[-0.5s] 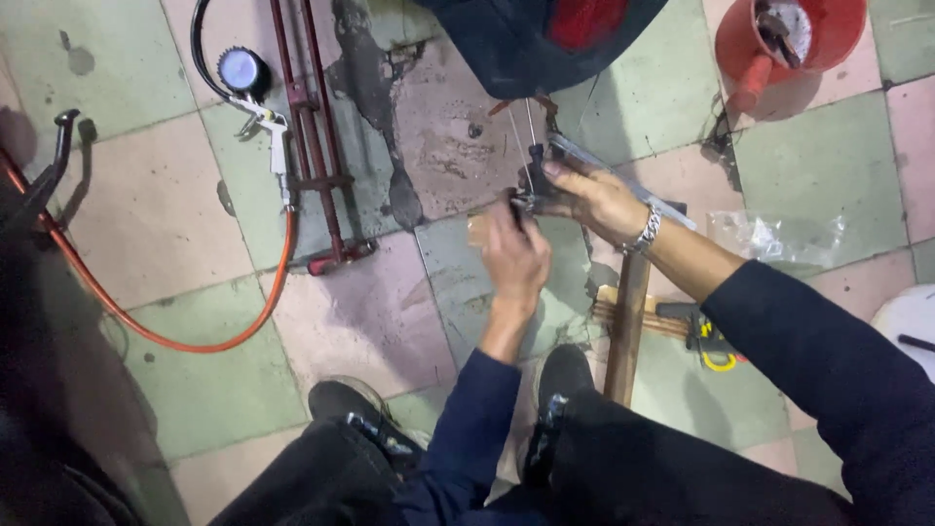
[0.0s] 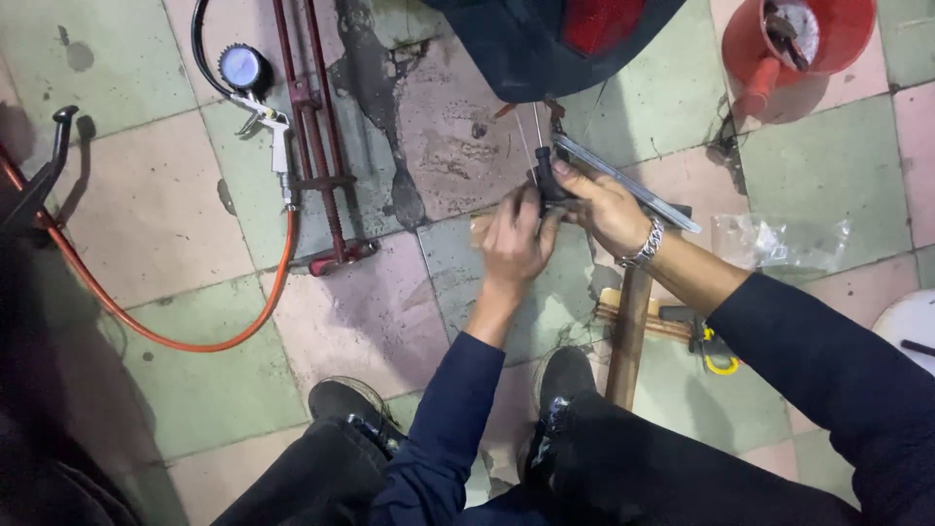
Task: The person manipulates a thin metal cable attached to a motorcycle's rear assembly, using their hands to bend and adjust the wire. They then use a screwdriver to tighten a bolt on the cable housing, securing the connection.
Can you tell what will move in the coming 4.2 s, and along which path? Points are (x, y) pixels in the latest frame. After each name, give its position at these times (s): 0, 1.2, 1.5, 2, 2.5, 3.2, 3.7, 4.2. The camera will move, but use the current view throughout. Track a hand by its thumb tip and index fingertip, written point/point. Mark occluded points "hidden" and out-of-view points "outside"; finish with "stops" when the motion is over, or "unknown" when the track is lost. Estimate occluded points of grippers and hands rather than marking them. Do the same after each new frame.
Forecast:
small silver wrench: (557, 207) (570, 224) (562, 220) (541, 187) (559, 217) (561, 208) (558, 210) (555, 213)
left hand: (561, 212)/(537, 187) (537, 190)/(537, 167) (557, 211)/(538, 184) (540, 190)/(529, 201) (525, 176)/(511, 180) (570, 214)/(529, 200) (555, 202)/(540, 192) (534, 176)/(543, 205)
right hand: (558, 170)/(549, 167) (566, 168)/(570, 213) (563, 170)/(552, 183) (567, 173)/(554, 183) (556, 174)/(535, 198) (564, 166)/(557, 178) (565, 164)/(556, 181) (555, 166)/(546, 185)

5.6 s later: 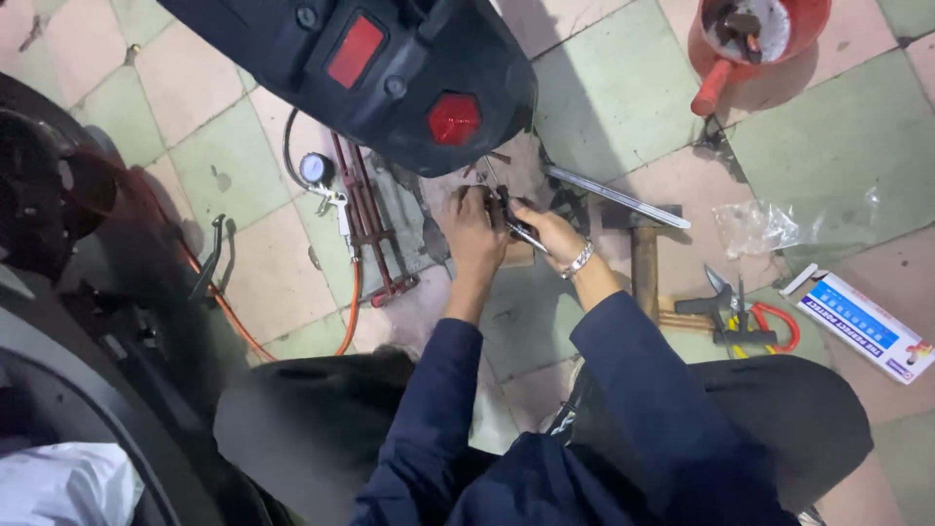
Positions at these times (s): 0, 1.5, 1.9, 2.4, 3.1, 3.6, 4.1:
small silver wrench: (527, 237) (528, 228) (524, 222) (502, 229) (536, 226) (540, 223) hidden
left hand: (491, 202)/(490, 199) (515, 224)/(505, 211) (515, 225)/(509, 228) (504, 218)/(502, 224) (528, 215)/(521, 210) (518, 216)/(521, 210) (519, 233)/(531, 211)
right hand: (509, 207)/(508, 226) (532, 227)/(492, 230) (493, 229)/(487, 231) (485, 222)/(491, 223) (485, 219)/(481, 220) (515, 244)/(523, 246) (530, 239)/(543, 251)

